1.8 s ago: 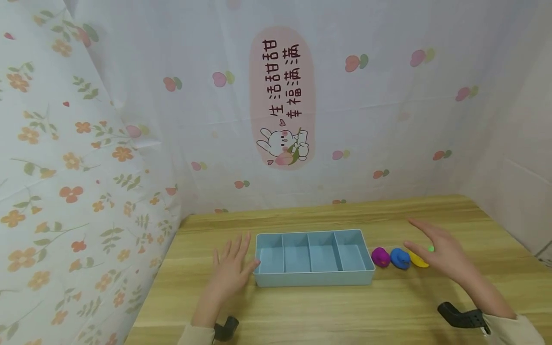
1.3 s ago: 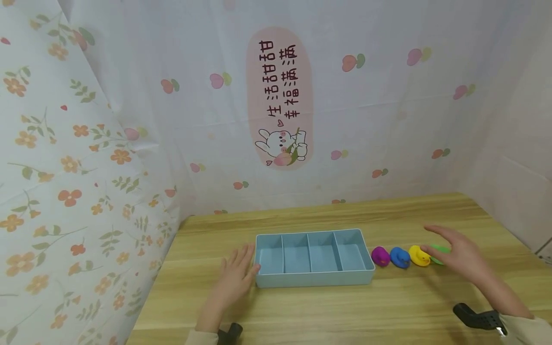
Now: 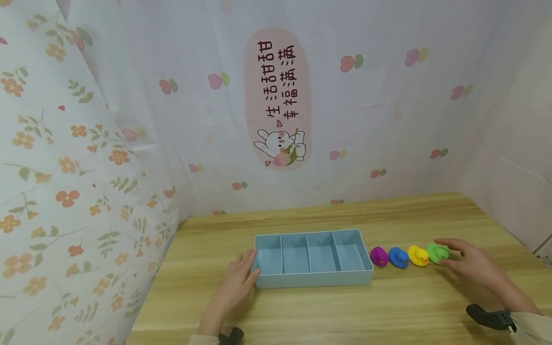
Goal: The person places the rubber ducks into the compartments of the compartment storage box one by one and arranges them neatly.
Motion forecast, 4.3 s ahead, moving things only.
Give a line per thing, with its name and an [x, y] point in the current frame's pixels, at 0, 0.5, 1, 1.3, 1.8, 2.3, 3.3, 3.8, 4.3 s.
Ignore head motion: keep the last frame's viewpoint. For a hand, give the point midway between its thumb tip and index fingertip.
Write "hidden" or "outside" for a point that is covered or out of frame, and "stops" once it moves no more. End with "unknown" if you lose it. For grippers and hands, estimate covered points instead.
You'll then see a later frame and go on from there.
green rubber duck: [438, 253] [437, 253] [438, 255] [440, 254] [439, 248] [436, 245] [418, 240] [404, 239] [390, 238]
right hand: [440, 252] [441, 256] [442, 256] [445, 255] [444, 248] [442, 243] [423, 240] [411, 240] [397, 239]

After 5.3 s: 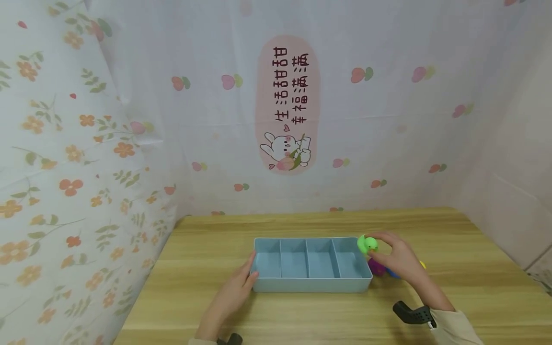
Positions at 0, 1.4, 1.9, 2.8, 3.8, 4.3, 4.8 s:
green rubber duck: [367, 244] [341, 248] [333, 249] [314, 248] [295, 246] [282, 248] [270, 251]
right hand: [371, 246] [344, 249] [336, 250] [316, 249] [297, 249] [283, 250] [271, 253]

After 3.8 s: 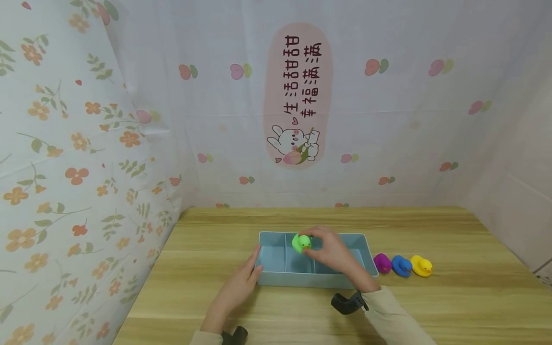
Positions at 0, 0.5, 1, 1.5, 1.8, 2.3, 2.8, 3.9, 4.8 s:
green rubber duck: [301, 242] [288, 244] [275, 246] [271, 251] [270, 254] [268, 256] [268, 257] stops
right hand: [303, 245] [289, 246] [276, 249] [272, 253] [273, 256] [272, 258] [274, 258] [279, 244] [297, 241]

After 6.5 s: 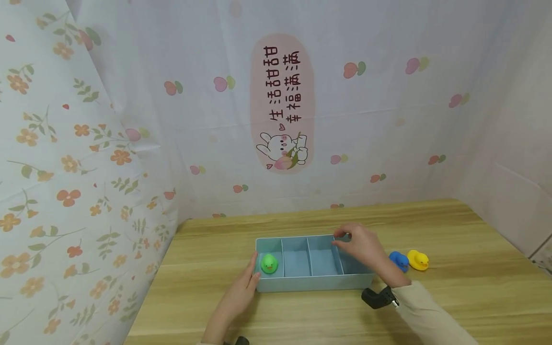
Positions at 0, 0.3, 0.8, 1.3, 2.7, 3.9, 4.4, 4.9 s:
right hand: [337, 242] [350, 240] [368, 241] [385, 244] [422, 259] [422, 260] [424, 258] [421, 255]

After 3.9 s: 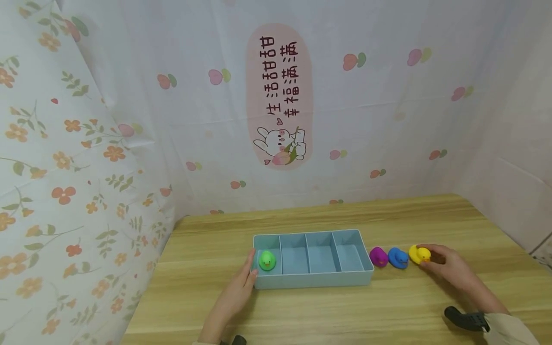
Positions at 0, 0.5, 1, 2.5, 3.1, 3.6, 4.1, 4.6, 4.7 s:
yellow rubber duck: [419, 254] [419, 253] [419, 250] [400, 244] [390, 242] [380, 241] [372, 241] [360, 241] [359, 241]
right hand: [422, 257] [424, 254] [422, 252] [404, 247] [394, 243] [383, 243] [375, 242] [363, 243] [363, 243]

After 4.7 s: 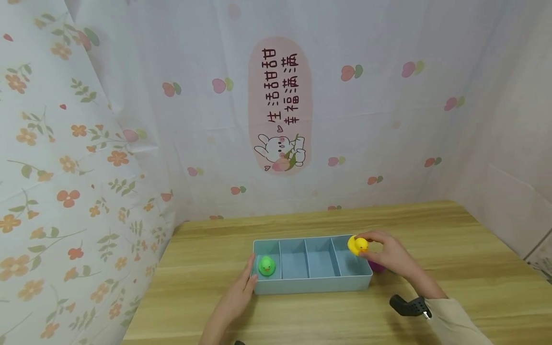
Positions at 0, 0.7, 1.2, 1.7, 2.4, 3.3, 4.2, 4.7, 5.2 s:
yellow rubber duck: [358, 245] [350, 244] [347, 245] [340, 245] [333, 244] [319, 244] [301, 248] [297, 254] [294, 258]
right hand: [361, 248] [354, 246] [350, 247] [343, 248] [336, 247] [321, 246] [303, 252] [299, 258] [295, 262]

